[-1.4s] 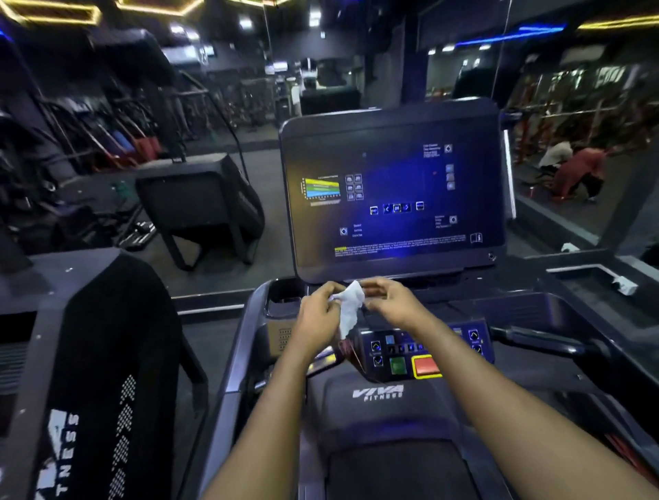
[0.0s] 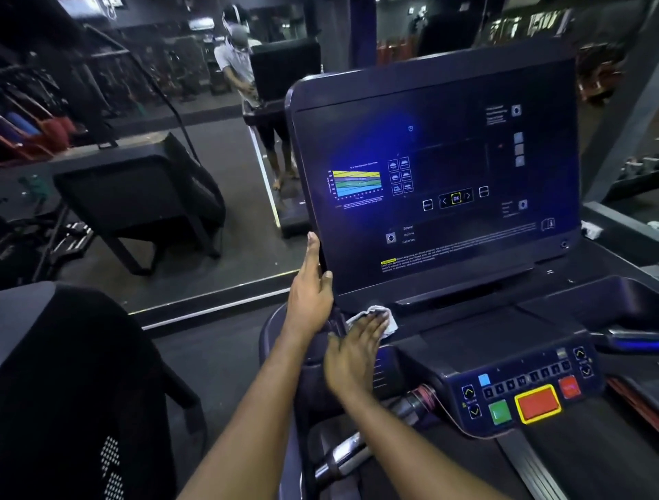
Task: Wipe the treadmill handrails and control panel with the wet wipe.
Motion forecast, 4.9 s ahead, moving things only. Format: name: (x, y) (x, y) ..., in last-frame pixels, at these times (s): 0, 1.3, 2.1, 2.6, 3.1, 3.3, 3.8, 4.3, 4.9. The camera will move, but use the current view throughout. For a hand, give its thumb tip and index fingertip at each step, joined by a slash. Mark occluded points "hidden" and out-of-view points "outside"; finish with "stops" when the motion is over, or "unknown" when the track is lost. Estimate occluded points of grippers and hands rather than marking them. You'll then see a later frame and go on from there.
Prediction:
white wet wipe: (374, 321) (479, 300) (554, 271) (558, 267) (596, 214) (597, 148) (571, 45) (575, 54) (547, 47)
left hand: (326, 273)/(312, 230) (417, 295)/(429, 266) (463, 300)/(476, 282) (473, 292)/(479, 281) (485, 245)/(494, 237) (486, 187)/(492, 167) (477, 78)/(465, 42) (474, 59)/(465, 55) (472, 59)/(464, 53)
right hand: (334, 333)/(378, 317) (453, 319)/(474, 293) (523, 289)/(557, 271) (544, 283)/(555, 273) (596, 228)/(584, 224) (599, 167)/(584, 166) (563, 67)/(563, 49) (535, 77)/(560, 51) (511, 79)/(531, 45)

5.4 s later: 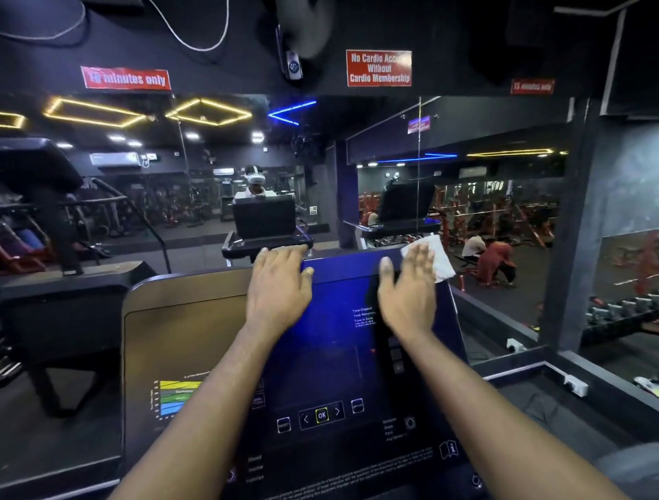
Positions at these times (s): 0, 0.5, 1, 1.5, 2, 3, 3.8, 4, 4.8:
white wet wipe: (429, 258) (349, 269) (399, 263) (315, 278) (338, 259) (304, 265) (231, 282) (211, 283) (133, 287)
left hand: (306, 267)/(302, 247) (280, 276)/(274, 256) (280, 276)/(276, 255) (242, 271)/(234, 260) (238, 278)/(234, 257) (184, 282)/(185, 267) (177, 307)/(178, 263) (224, 326)/(221, 275) (178, 305)/(145, 272)
right hand: (387, 263)/(418, 246) (324, 302)/(335, 267) (368, 274)/(391, 251) (285, 322)/(296, 279) (307, 279)/(328, 252) (274, 290)/(293, 257) (206, 314)/(213, 275) (231, 271)/(251, 238) (238, 265)/(252, 269)

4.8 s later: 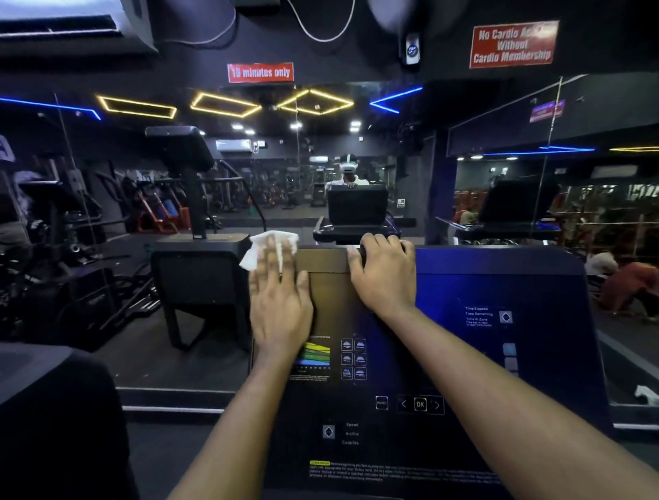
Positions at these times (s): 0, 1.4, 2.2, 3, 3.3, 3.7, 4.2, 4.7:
white wet wipe: (269, 252) (289, 306) (288, 316) (274, 307) (300, 279) (320, 286) (334, 289) (328, 296)
left hand: (301, 273)/(279, 240) (326, 331)/(297, 298) (324, 348)/(296, 311) (246, 272)/(257, 246) (259, 260)/(277, 246) (263, 253)/(275, 246) (261, 252)/(274, 249) (266, 249)/(274, 252)
right hand: (356, 245)/(365, 251) (372, 247)/(365, 248) (373, 247)/(367, 247) (246, 346)/(267, 305) (265, 301)/(293, 270) (285, 299)/(317, 272) (296, 296)/(335, 274) (293, 319)/(321, 286)

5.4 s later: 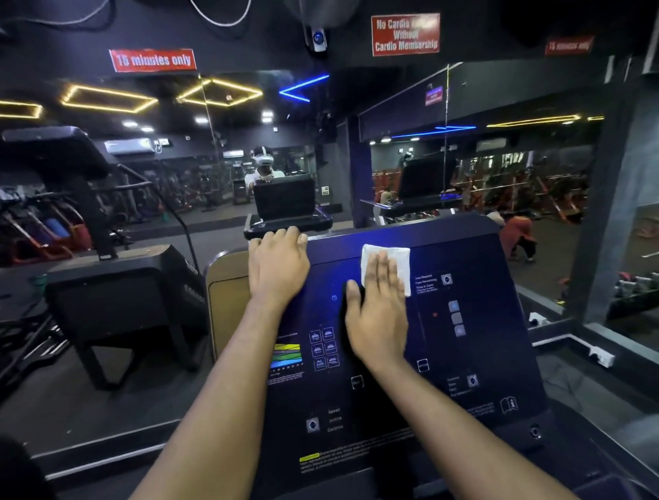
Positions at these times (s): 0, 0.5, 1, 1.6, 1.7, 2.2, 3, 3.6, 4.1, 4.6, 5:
white wet wipe: (386, 269) (398, 267) (421, 284) (479, 254) (468, 252) (492, 270) (476, 264) (493, 336) (499, 333) (484, 330) (439, 342)
left hand: (298, 235)/(294, 247) (297, 234)/(295, 246) (382, 228)/(374, 229) (392, 229)/(372, 233) (394, 228)/(372, 232) (396, 228)/(374, 233) (396, 229)/(373, 233) (395, 232)/(372, 235) (395, 234)/(372, 236) (394, 238)/(372, 232) (381, 241)/(374, 221)
right hand: (353, 283)/(379, 257) (362, 282)/(392, 255) (394, 311)/(407, 275) (447, 264)/(471, 243) (433, 265)/(459, 241) (460, 288)/(480, 259) (448, 277)/(467, 253) (465, 355)/(479, 322) (474, 345)/(489, 317) (458, 341)/(475, 315) (417, 370)/(428, 330)

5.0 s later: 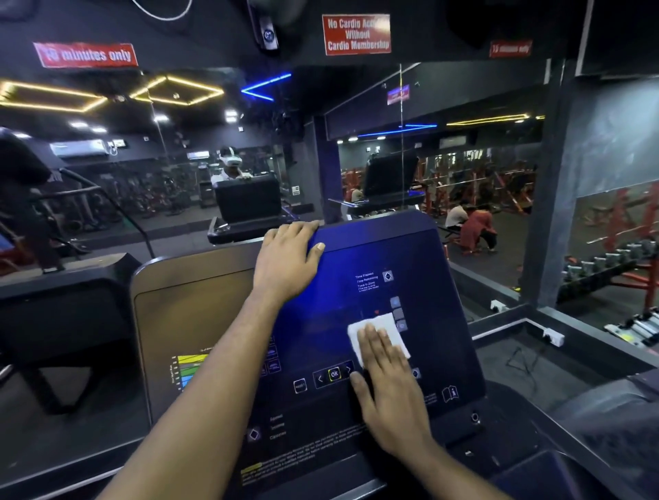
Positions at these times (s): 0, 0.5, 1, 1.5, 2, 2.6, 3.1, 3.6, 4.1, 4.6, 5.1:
white wet wipe: (378, 339) (370, 327) (369, 302) (336, 297) (313, 296) (264, 341) (211, 365) (194, 398) (188, 454) (193, 469) (206, 459)
left hand: (319, 242)/(313, 221) (291, 251)/(283, 225) (268, 248)/(267, 228) (215, 262)/(207, 244) (213, 263)/(208, 243) (182, 265)/(184, 241) (139, 285)/(159, 255) (136, 288)/(156, 254) (142, 301)/(127, 264) (140, 312)/(131, 282) (142, 312)/(131, 284)
right hand: (357, 370)/(367, 329) (345, 348)/(362, 314) (342, 317)/(362, 287) (300, 315)/(329, 284) (278, 314)/(307, 282) (239, 381)/(251, 336) (184, 412)/(192, 362) (169, 447)/(172, 393) outside/(165, 451) outside/(174, 465) outside/(190, 451)

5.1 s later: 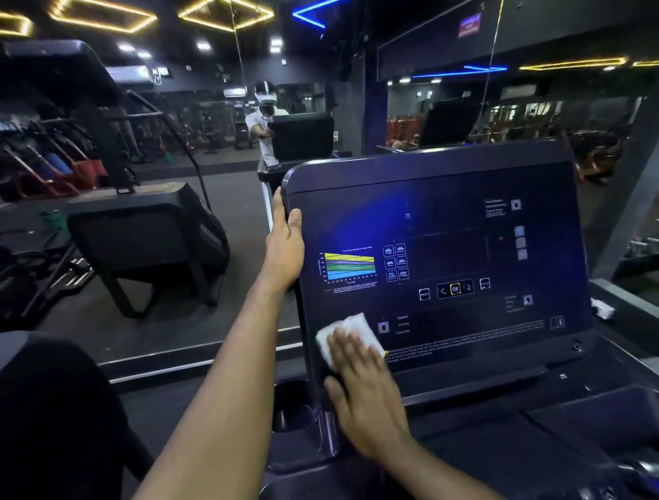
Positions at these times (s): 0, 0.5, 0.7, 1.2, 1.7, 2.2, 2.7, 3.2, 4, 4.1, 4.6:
white wet wipe: (349, 340) (368, 309) (343, 319) (352, 342) (380, 349) (408, 341) (449, 318) (480, 294) (565, 289) (544, 282) (566, 347)
left hand: (293, 211)/(279, 186) (293, 212)/(278, 191) (291, 213)/(276, 193) (290, 214)/(279, 196) (293, 215)/(283, 198) (313, 249)/(296, 214) (341, 276)/(334, 242) (387, 284)/(383, 248) (423, 295)/(424, 260) (440, 297)/(442, 262) (446, 299)/(446, 263)
right hand: (331, 374)/(336, 332) (342, 333)/(357, 297) (316, 354)/(332, 312) (330, 379)/(339, 335) (358, 384)/(365, 342) (391, 369)/(397, 331) (424, 337)/(443, 306) (450, 307)/(474, 282) (532, 291)/(559, 278) (512, 292)/(538, 271) (526, 341)/(566, 343)

